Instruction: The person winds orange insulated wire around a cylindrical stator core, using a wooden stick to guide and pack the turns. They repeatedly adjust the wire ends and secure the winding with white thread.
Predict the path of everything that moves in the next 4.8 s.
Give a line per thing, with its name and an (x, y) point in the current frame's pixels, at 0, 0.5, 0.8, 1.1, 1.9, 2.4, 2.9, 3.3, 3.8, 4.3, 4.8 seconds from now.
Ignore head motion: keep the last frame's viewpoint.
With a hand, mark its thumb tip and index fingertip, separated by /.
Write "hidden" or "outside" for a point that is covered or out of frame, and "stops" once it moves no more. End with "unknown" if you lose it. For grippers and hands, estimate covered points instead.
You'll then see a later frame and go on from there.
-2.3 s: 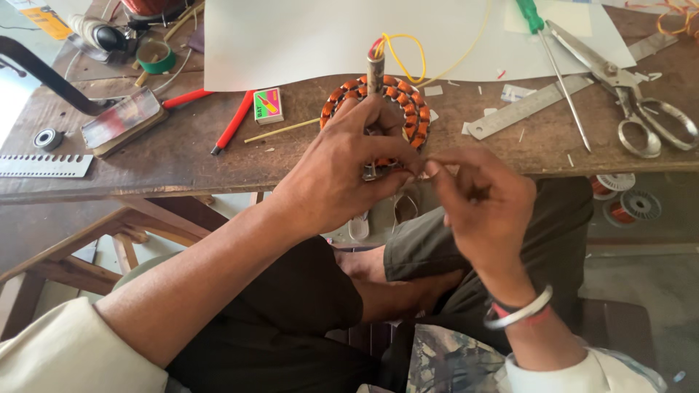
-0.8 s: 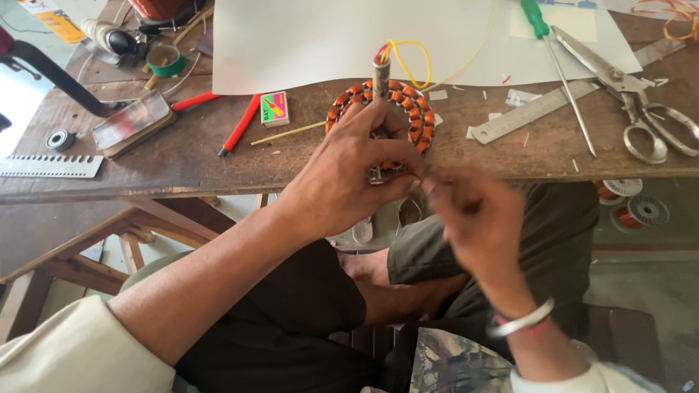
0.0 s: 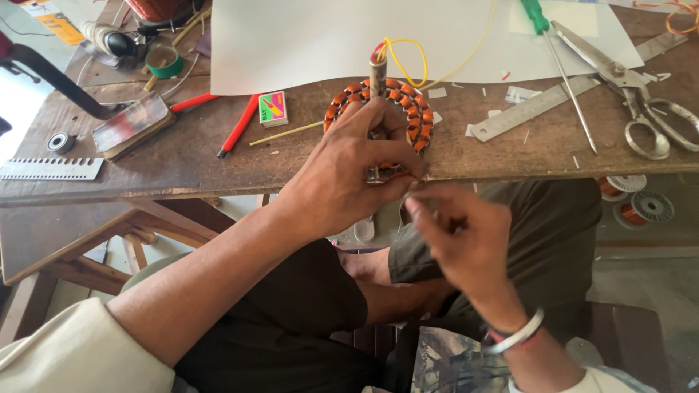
large metal scissors: (629, 91) (629, 91) (629, 91) (629, 91) (629, 91) (629, 91) (629, 91) (631, 91) (636, 159) (464, 219) (506, 222)
left hand: (405, 187)/(419, 169) (406, 190)/(420, 171) (406, 189)/(419, 169) (406, 189)/(420, 170) (406, 187)/(420, 170) (409, 187)/(420, 169) (413, 182)/(419, 162) (410, 182)/(413, 166) (416, 167)/(412, 154) (410, 164)/(406, 153) (415, 169)/(413, 151)
right hand: (419, 196)/(422, 185) (426, 192)/(427, 182) (423, 196)/(424, 186) (422, 194)/(424, 184) (428, 186)/(431, 178) (423, 193)/(425, 184) (643, 105)/(648, 96) (630, 143)/(648, 117) (629, 204)/(649, 151) (450, 285)/(474, 207) (482, 239)/(503, 193)

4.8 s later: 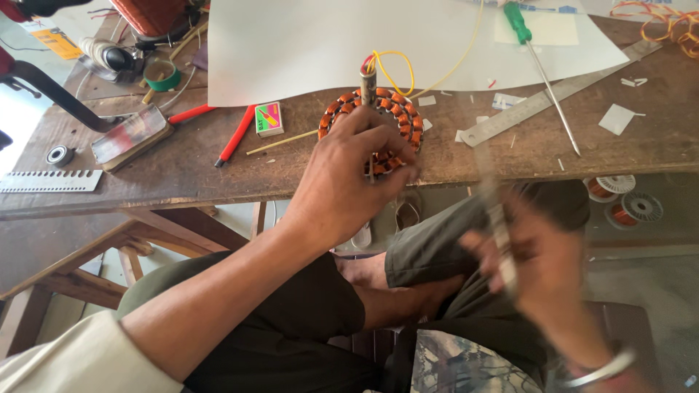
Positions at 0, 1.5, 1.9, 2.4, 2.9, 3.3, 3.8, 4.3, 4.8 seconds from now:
large metal scissors: (497, 224) (609, 91) stops
left hand: (408, 174)/(405, 157) (367, 124)/(376, 109) (368, 123)/(374, 106) (369, 123)/(376, 104) (390, 173)/(419, 154) (382, 138)/(388, 120) (374, 129)/(370, 114) (366, 108)/(357, 99) (374, 115)/(366, 101)
right hand: (476, 241)/(494, 196) (399, 143)/(410, 148) (420, 115)/(410, 142) (387, 162)/(389, 151) (392, 126)/(404, 138) (404, 141)/(393, 144) (405, 142)/(396, 138) (386, 132)/(381, 130) (399, 153)/(398, 140)

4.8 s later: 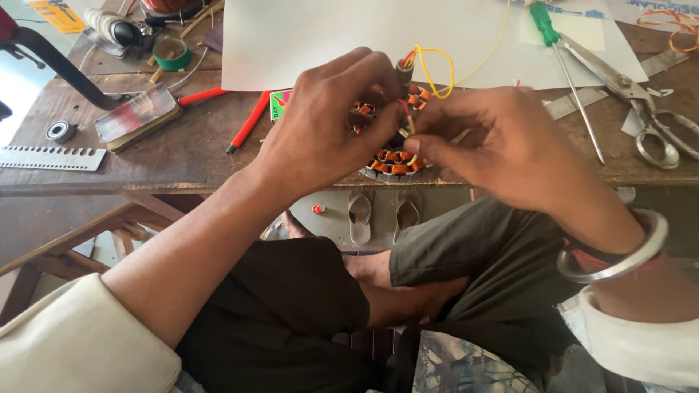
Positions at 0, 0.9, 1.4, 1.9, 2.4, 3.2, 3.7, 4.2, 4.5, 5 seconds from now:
left hand: (395, 109)/(387, 94) (386, 182)/(399, 146) (381, 178)/(389, 136) (398, 61)/(398, 47) (400, 51)/(389, 41) (407, 40)/(392, 35) (408, 31)/(407, 34) (408, 10)/(404, 6) outside/(396, 10) (403, 37)/(393, 47)
right hand: (416, 150)/(415, 137) (410, 164)/(415, 137) (404, 158)/(410, 131) (418, 122)/(413, 97) (399, 130)/(416, 120) (415, 135)/(416, 120) (412, 133)/(416, 122) (424, 144)/(414, 129) stops

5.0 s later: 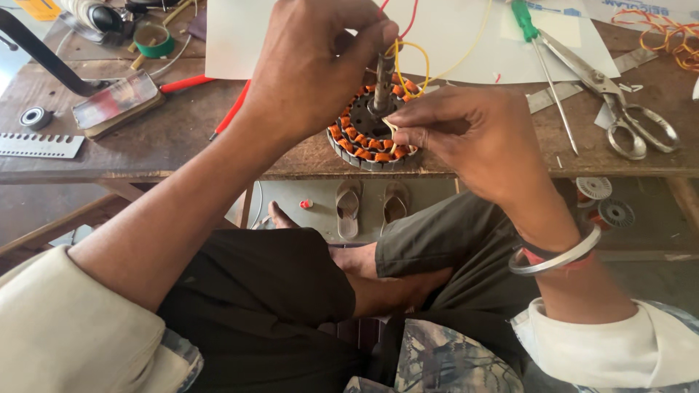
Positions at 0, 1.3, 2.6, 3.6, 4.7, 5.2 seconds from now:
left hand: (388, 27)/(378, 38) (376, 9)/(373, 29) (374, 5)/(361, 25) outside/(370, 5) outside (489, 123)/(534, 66)
right hand: (407, 132)/(398, 116) (380, 118)/(391, 98) (384, 128)/(398, 121) (391, 122)/(386, 107) (446, 176)/(443, 163) (452, 170)/(451, 136)

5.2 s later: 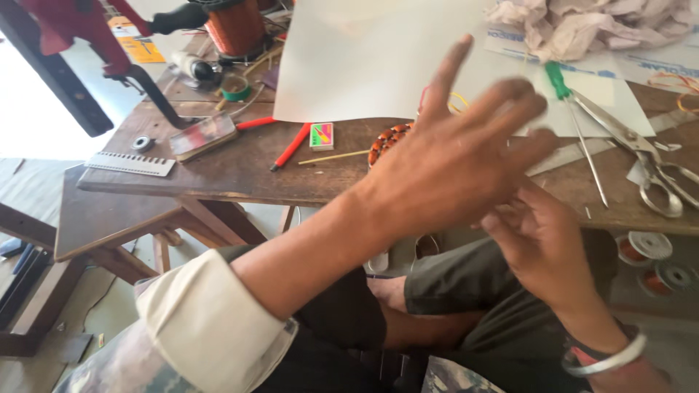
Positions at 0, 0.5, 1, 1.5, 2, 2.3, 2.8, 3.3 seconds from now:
spool of white thread: (191, 67) (191, 67) (198, 44) (248, 57) (431, 222) (465, 196) (508, 178) (502, 196)
right hand: (482, 211)/(482, 180) (507, 187)/(502, 168) (509, 152)/(498, 139) (566, 154)/(555, 142) (459, 255)/(499, 144) (499, 221)/(510, 160) (509, 203)/(533, 161) (635, 156)/(625, 150)

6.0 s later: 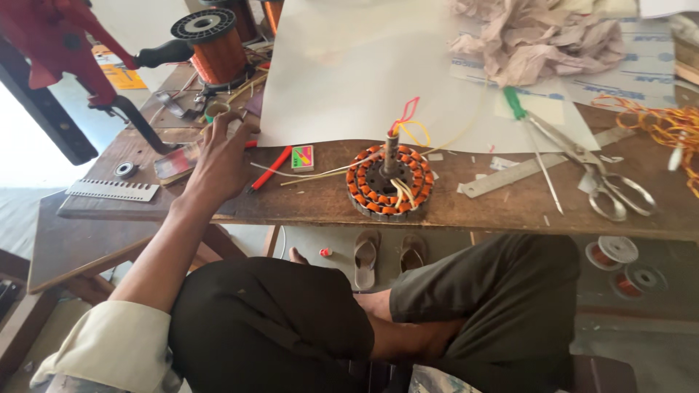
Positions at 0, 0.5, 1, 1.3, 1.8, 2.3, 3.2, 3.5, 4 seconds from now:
orange-wound stator with shaft and lead wires: (390, 178) (390, 178) (390, 178) (390, 178) (390, 178) (391, 177) (382, 164) (383, 168) (408, 200)
spool of white thread: (222, 133) (227, 137) (236, 144) stops
left hand: (244, 161)/(255, 128) (259, 147)/(259, 118) (345, 213)/(358, 166) (433, 275)/(439, 260) (430, 225)/(419, 230) (400, 138)/(379, 124) (355, 118)/(367, 136) (355, 119)/(372, 137) (389, 136)/(391, 146)

